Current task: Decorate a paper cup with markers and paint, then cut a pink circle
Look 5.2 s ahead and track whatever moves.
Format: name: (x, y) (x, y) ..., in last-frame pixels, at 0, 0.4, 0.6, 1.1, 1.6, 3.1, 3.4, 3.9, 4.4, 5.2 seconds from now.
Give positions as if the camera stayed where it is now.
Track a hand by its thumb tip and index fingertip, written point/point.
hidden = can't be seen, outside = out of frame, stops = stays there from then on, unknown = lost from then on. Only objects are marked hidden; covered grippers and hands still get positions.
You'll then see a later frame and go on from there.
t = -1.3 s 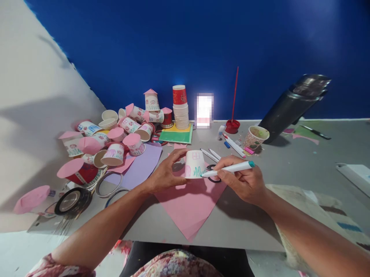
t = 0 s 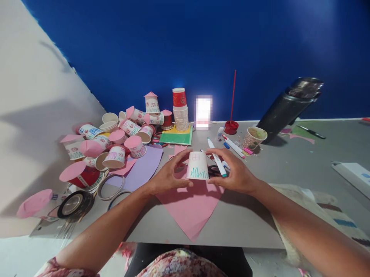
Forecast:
white paper cup with green and pink drawings: (198, 165) (189, 161) (190, 161) (183, 152) (180, 149) (177, 148) (182, 153) stops
white marker with green end: (217, 158) (221, 157) (223, 158) (231, 141) (221, 157) (219, 152) stops
long red paintbrush: (233, 98) (233, 98) (233, 98) (233, 98) (233, 98) (233, 98) (233, 98) (233, 98) (247, 93) (245, 90)
left hand: (195, 185)/(194, 150) (187, 173)/(188, 150) (186, 171)/(187, 149) (183, 162)/(177, 143) (183, 161)/(172, 143) (181, 155)/(171, 142) (184, 162)/(176, 146) stops
right hand: (206, 180)/(206, 153) (214, 163)/(210, 150) (218, 160)/(211, 151) (236, 150)/(221, 139) (229, 156)/(217, 152) (245, 86)/(244, 87) (228, 128)/(227, 131) (225, 105)/(230, 103) (231, 110)/(234, 108) (232, 105)/(235, 109)

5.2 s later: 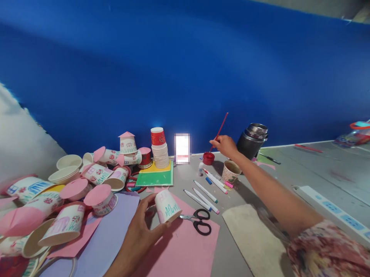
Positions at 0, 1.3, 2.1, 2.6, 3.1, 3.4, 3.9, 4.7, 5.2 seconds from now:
white paper cup with green and pink drawings: (167, 207) (168, 208) (169, 207) (168, 208) (170, 211) (170, 212) (176, 216) (176, 222) (176, 222)
long red paintbrush: (219, 133) (225, 135) (224, 138) (243, 144) (211, 201) (209, 198) (226, 219) (218, 223) (218, 222)
left hand: (170, 217)/(159, 194) (172, 218)/(160, 195) (173, 218)/(161, 196) (175, 217)/(162, 194) (173, 225)/(165, 198) (174, 226)/(166, 199) (178, 236)/(170, 203) (177, 242)/(174, 209) (179, 243)/(174, 209)
right hand: (210, 142)/(213, 145) (211, 145)/(213, 144) (211, 144)/(213, 145) (224, 141)/(221, 148) (210, 184)/(212, 188) (211, 184)/(213, 191) (212, 199)/(211, 200) (208, 205)/(207, 207) (208, 204)/(207, 205)

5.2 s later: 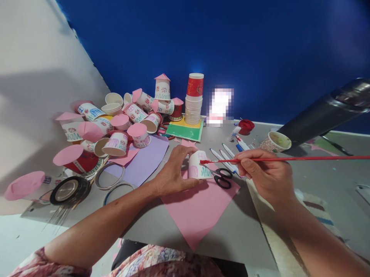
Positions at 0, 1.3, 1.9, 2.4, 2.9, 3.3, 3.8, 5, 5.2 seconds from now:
white paper cup with green and pink drawings: (199, 165) (192, 156) (192, 153) (192, 153) (191, 154) (192, 153) (191, 154) (196, 157) (198, 160)
long red paintbrush: (284, 159) (299, 137) (321, 100) (296, 111) outside (329, 111) outside (285, 138) (290, 137)
left hand: (198, 180)/(199, 155) (196, 166)/(191, 146) (196, 161)/(189, 142) (197, 160)/(188, 142) (197, 161)/(189, 143) (197, 162)/(189, 143) (197, 162)/(188, 144) (197, 168)/(195, 145) (197, 170)/(197, 147)
right hand: (240, 158)/(237, 159) (282, 130)/(275, 143) (292, 115)/(292, 125) (273, 125)/(276, 133) (320, 106)/(312, 120) (299, 119)/(298, 129) (349, 107)/(331, 125) (282, 131)/(270, 137) (269, 132)/(261, 140)

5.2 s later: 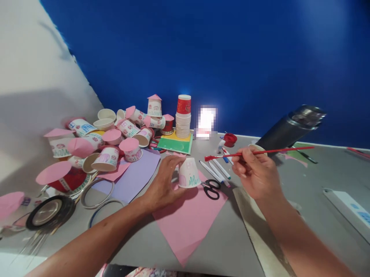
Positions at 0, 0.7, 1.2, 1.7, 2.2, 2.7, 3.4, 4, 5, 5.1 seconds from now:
long red paintbrush: (260, 152) (256, 167) (256, 167) (255, 168) (255, 168) (255, 168) (257, 165) (258, 165) stops
left hand: (187, 183)/(187, 161) (192, 191)/(190, 168) (193, 192)/(190, 168) (194, 194)/(192, 168) (194, 193)/(191, 168) (193, 193)/(192, 169) (192, 192)/(191, 168) stops
right hand: (244, 148)/(240, 154) (229, 167)/(226, 170) (228, 168)/(225, 170) (224, 169)/(221, 172) (223, 169)/(221, 171) (223, 169)/(221, 171) (226, 167)/(223, 170) (229, 166)/(226, 169) stops

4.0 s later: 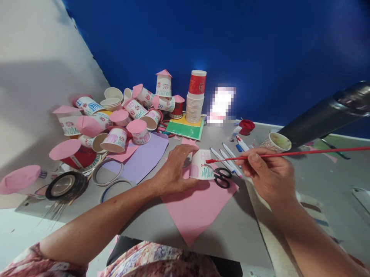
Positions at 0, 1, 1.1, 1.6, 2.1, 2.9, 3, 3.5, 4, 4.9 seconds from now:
long red paintbrush: (287, 154) (290, 153) (290, 153) (290, 154) (288, 156) (291, 155) (290, 155) (290, 155) (288, 153) (295, 152)
left hand: (203, 180)/(201, 152) (202, 179)/(199, 152) (201, 179)/(199, 152) (201, 179)/(200, 151) (201, 180)/(200, 154) (203, 181)/(201, 154) (203, 182)/(202, 154) (203, 182)/(202, 155) (198, 179)/(201, 153) (194, 175)/(201, 151)

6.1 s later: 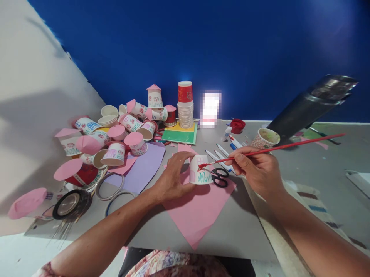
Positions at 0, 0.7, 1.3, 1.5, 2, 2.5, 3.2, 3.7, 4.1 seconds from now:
long red paintbrush: (272, 149) (270, 150) (278, 147) (279, 146) (278, 147) (276, 148) (275, 148) (278, 147) (280, 147)
left hand: (195, 180)/(197, 158) (196, 182)/(197, 159) (194, 180)/(196, 157) (191, 180)/(195, 155) (189, 179)/(194, 150) (188, 180)/(192, 155) stops
right hand: (233, 153)/(230, 158) (232, 154)/(229, 159) (239, 150)/(235, 154) (241, 150)/(237, 154) (241, 149)/(237, 154) (241, 151)/(237, 155) (238, 152)/(234, 157) (239, 151)/(234, 156) (240, 152)/(237, 157)

